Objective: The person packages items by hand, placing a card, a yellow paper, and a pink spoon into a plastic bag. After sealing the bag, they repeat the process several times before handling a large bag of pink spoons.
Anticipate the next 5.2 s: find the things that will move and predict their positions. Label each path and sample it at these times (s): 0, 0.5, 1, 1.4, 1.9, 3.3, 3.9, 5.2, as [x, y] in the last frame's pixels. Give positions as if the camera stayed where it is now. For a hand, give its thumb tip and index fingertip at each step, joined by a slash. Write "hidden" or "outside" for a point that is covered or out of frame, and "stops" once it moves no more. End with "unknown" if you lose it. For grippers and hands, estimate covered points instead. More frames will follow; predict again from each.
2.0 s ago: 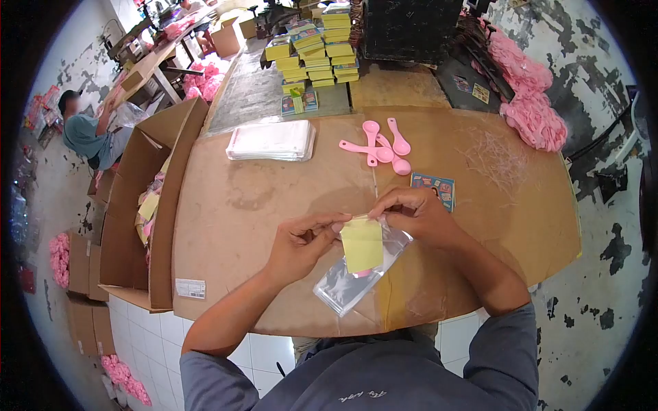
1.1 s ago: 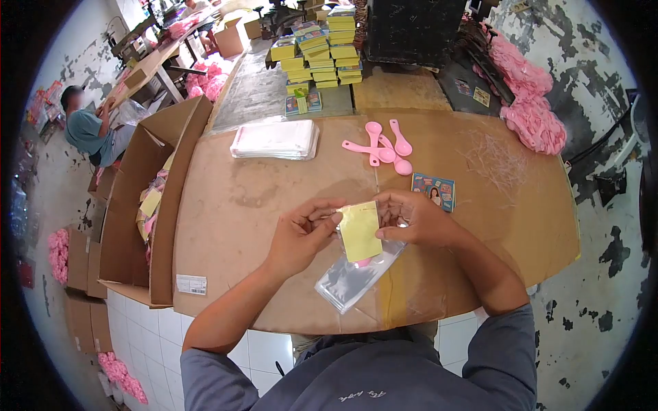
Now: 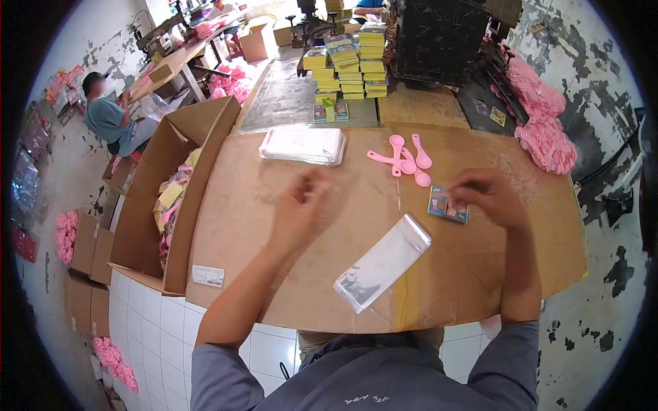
clear plastic bag: [382, 263] [382, 263] [382, 263] [384, 261] [384, 261] [373, 262] [368, 248] [369, 256]
blue picture card with yellow back: [449, 204] [449, 204] [449, 204] [449, 204] [452, 194] [391, 242] [372, 238] [370, 250]
pink plastic spoon: [391, 161] [391, 161] [391, 161] [391, 161] [391, 161] [391, 161] [391, 161] [399, 193]
left hand: [326, 185]/[325, 172] [385, 248]/[377, 226] [384, 250]/[377, 236] [377, 241]/[376, 233] [379, 243]/[377, 236] [377, 238]/[377, 213] stops
right hand: [457, 192]/[452, 193] [543, 174]/[548, 158] [501, 175]/[500, 164] [455, 205]/[453, 190] [458, 201]/[458, 191] [393, 230]/[387, 216] [392, 231]/[389, 218] [399, 201]/[405, 156]

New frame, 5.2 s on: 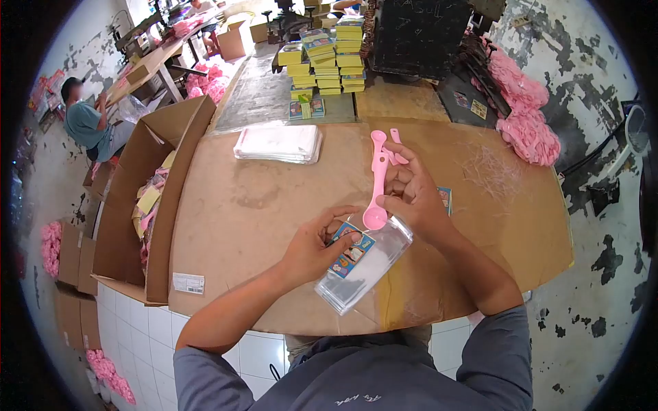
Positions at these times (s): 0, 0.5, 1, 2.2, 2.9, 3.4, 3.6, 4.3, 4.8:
clear plastic bag: [350, 257] [348, 249] [345, 256] [347, 241] [340, 267] [346, 259] [348, 267] [341, 247] [346, 237]
blue picture card with yellow back: [351, 251] [352, 241] [346, 254] [349, 251] [341, 274] [344, 270] [346, 277] [340, 260] [345, 252]
pink plastic spoon: [378, 191] [347, 249] [342, 256] hidden hidden hidden hidden hidden hidden
left hand: [356, 238]/[357, 213] [353, 228]/[358, 217] [352, 230]/[364, 237] [352, 238]/[353, 207] [349, 245]/[343, 208] [353, 241]/[349, 205] [358, 248]/[352, 209] [346, 232]/[342, 204] [342, 222]/[349, 215]
right hand: [379, 199]/[384, 152] [369, 213]/[359, 191] [376, 222]/[364, 219] [358, 208]/[351, 188] [354, 212]/[351, 201] [407, 203]/[405, 192] [370, 222]/[364, 210] [488, 177]/[482, 175] [489, 158]/[485, 143]

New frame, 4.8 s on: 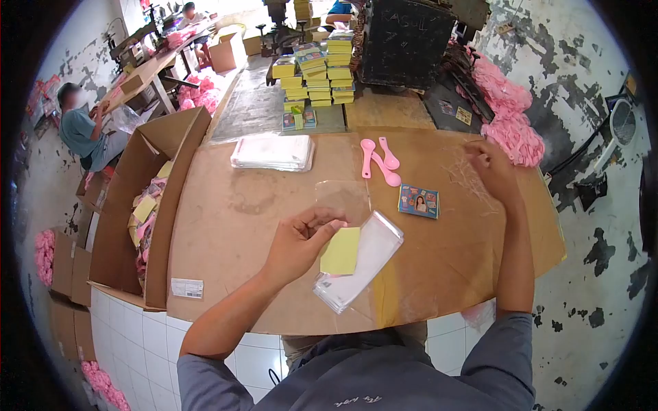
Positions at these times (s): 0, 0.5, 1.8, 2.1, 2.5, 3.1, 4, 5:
clear plastic bag: [340, 236] [349, 234] [361, 249] [360, 248] [355, 233] hidden hidden hidden
blue picture card with yellow back: [340, 251] [350, 247] [361, 250] [360, 249] [355, 234] hidden hidden hidden
clear plastic bag: [365, 261] [365, 261] [365, 261] [365, 261] [365, 261] [365, 261] [356, 251] [355, 252]
blue picture card with yellow back: [418, 201] [418, 201] [418, 201] [418, 201] [418, 201] [418, 201] [385, 253] [382, 209]
left hand: [336, 222]/[343, 216] [339, 223]/[344, 216] [338, 230]/[341, 223] [339, 229]/[340, 222] [342, 229]/[344, 215] [319, 206]/[319, 198] [336, 228]/[337, 223] [350, 237]/[351, 236]
right hand: [472, 160]/[468, 146] [363, 227]/[358, 217] [375, 227]/[369, 222] [374, 227]/[366, 212] [374, 239]/[364, 215] [425, 193]/[426, 177] [391, 247]/[386, 242] [391, 206]/[386, 196]

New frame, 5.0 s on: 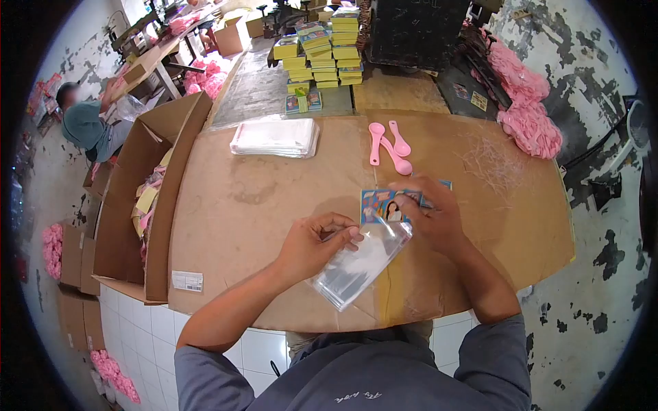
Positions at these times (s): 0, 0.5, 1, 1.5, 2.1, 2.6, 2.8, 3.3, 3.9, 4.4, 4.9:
clear plastic bag: [355, 257] [353, 263] [341, 246] [336, 245] [339, 250] [327, 254] [324, 264] [333, 250] [332, 247] [323, 259] [329, 272]
blue picture card with yellow back: [389, 206] [371, 238] [346, 237] [343, 237] [344, 244] [338, 252] [337, 264] [342, 257] [349, 247] [336, 259] [342, 271]
pink plastic spoon: [399, 140] [399, 140] [399, 140] [403, 136] [365, 187] [333, 250] [331, 263] [351, 236] hidden hidden hidden
left hand: [354, 231]/[355, 230] [356, 240]/[356, 232] [346, 222]/[350, 214] [340, 216]/[345, 206] [343, 218]/[350, 209] [342, 222]/[350, 216] [345, 228]/[356, 219] [353, 244]/[359, 213] [339, 231]/[350, 209] [340, 231]/[340, 203] [352, 246]/[349, 216]
right hand: [400, 200]/[395, 189] [375, 228]/[368, 212] [395, 172]/[390, 169] [400, 144]/[396, 125] [363, 187]/[374, 147] [355, 205]/[345, 192] [362, 235]/[349, 225] [376, 232]/[360, 211] [370, 222]/[358, 203] [356, 228]/[350, 210] [362, 222]/[362, 210]

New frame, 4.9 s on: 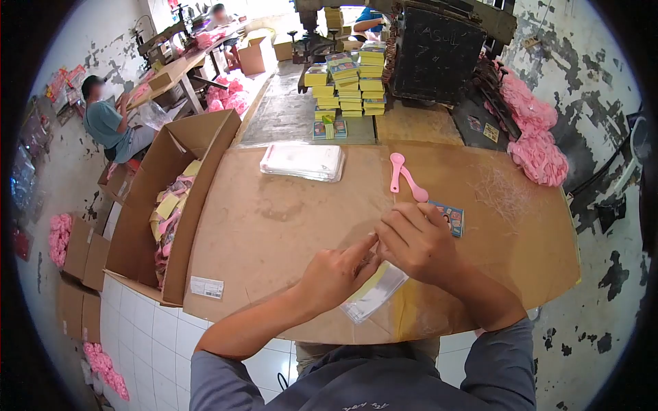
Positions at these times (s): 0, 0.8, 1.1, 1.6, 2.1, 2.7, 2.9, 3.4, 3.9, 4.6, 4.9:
clear plastic bag: [364, 275] [364, 277] [365, 276] [367, 244] [369, 243] [377, 248] [379, 253] [380, 252] [377, 239] hidden hidden
blue picture card with yellow back: [366, 283] [365, 284] [364, 285] [366, 258] [369, 255] [378, 252] [379, 252] [380, 251] [377, 238] hidden hidden
left hand: [375, 262]/[374, 235] [376, 257]/[374, 225] [374, 257]/[377, 228] [362, 233]/[365, 221] [360, 231]/[366, 226] [359, 231]/[365, 225] [358, 233]/[365, 225] [358, 232]/[366, 225] [364, 229]/[369, 214] [377, 257]/[372, 239] [374, 252]/[369, 245]
right hand: [386, 240]/[387, 229] [386, 238]/[388, 225] [402, 211]/[405, 206] [514, 175]/[510, 163] [397, 243]/[388, 216] [392, 229]/[386, 225] [396, 230]/[389, 225] [399, 233]/[391, 227] [397, 244]/[387, 228] [452, 218]/[452, 204] [454, 208]/[454, 200]

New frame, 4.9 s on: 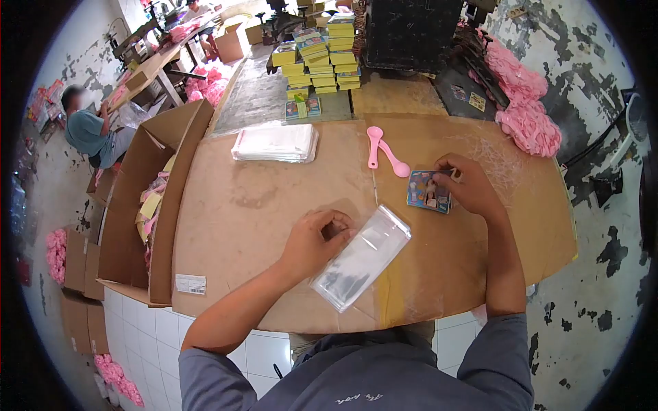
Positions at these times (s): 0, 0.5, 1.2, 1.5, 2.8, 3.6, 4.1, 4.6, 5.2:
clear plastic bag: [362, 257] [346, 251] [333, 241] [340, 252] [330, 253] [331, 257] [325, 268] [326, 234] [306, 268]
blue picture card with yellow back: [430, 188] [388, 250] [387, 217] [381, 217] [339, 248] [339, 257] [339, 271] stops
pink plastic spoon: [393, 160] [393, 160] [393, 160] [393, 160] [380, 176] [349, 216] [330, 261] [345, 215] hidden
left hand: [352, 234]/[346, 228] [344, 226]/[342, 224] [339, 221]/[334, 194] [354, 240]/[345, 197] [347, 231]/[348, 204] [345, 224]/[351, 213] [344, 233]/[356, 218] [349, 244]/[350, 204] [338, 232]/[343, 206]
right hand: [438, 183]/[438, 174] [397, 245]/[385, 236] [397, 216]/[389, 206] [391, 214]/[384, 197] [381, 162]/[376, 139] [363, 201]/[363, 177] [365, 237]/[353, 228] [386, 209]/[379, 197] [359, 212]/[352, 197]

